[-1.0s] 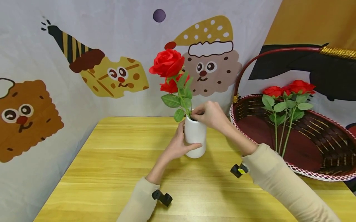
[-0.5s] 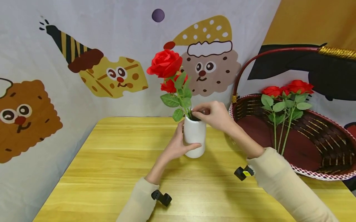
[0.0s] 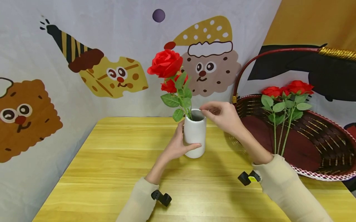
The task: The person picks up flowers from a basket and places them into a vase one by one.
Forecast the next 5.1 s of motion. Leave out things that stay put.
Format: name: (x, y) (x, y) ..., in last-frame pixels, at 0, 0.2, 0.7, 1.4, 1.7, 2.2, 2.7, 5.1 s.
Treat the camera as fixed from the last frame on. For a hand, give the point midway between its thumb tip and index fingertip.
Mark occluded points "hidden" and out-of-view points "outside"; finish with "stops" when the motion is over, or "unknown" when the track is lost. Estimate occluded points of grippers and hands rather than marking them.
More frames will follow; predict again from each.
right hand: (202, 110) (206, 110) (219, 106) (249, 99) (269, 95) (288, 92) (298, 94) unknown

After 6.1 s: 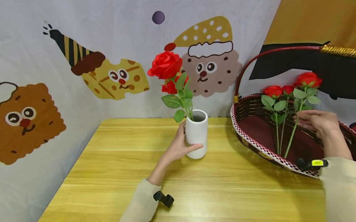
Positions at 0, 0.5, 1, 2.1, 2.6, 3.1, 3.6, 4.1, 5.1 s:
large red rose with leaves: (301, 105) (303, 96) (301, 88) (272, 100) (260, 96) (253, 79) (251, 60) (256, 45) (222, 60)
right hand: (302, 113) (301, 102) (297, 97) (268, 113) (256, 114) (251, 98) (246, 81) (247, 64) (218, 78)

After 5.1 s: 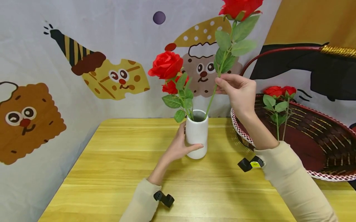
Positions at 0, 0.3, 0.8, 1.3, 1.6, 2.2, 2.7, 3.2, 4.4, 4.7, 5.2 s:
large red rose with leaves: (223, 60) (217, 65) (208, 73) (200, 82) (196, 86) (193, 92) stops
right hand: (219, 78) (213, 83) (205, 93) (201, 101) (199, 106) (197, 113) (197, 114) (199, 113) (222, 111) (235, 110) (266, 103)

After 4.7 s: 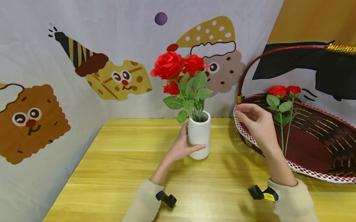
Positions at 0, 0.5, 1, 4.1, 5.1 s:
red rosebud on thin stem: (291, 115) (291, 115) (291, 115) (297, 113) (313, 98)
right hand: (238, 110) (269, 103) (291, 99) (297, 115) (309, 97)

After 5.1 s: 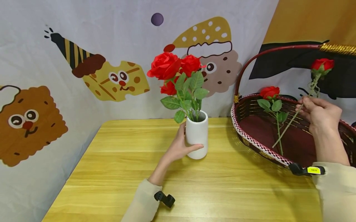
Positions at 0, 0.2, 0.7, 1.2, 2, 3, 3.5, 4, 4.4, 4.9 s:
red rosebud on thin stem: (308, 97) (309, 96) (303, 97) (288, 98) (262, 91) (267, 62) (256, 59) (234, 73) (228, 77) (220, 79)
right hand: (305, 96) (305, 95) (299, 97) (282, 102) (258, 101) (258, 70) (244, 72) (226, 84) (221, 90) (215, 92)

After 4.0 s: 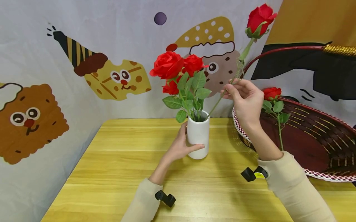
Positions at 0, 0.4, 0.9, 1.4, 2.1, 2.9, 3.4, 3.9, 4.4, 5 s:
red rosebud on thin stem: (238, 73) (231, 77) (223, 79) (214, 86) (210, 91) (208, 93) stops
right hand: (229, 84) (224, 90) (217, 92) (211, 102) (207, 110) (207, 111) (208, 113) (217, 113) (241, 102) (276, 94)

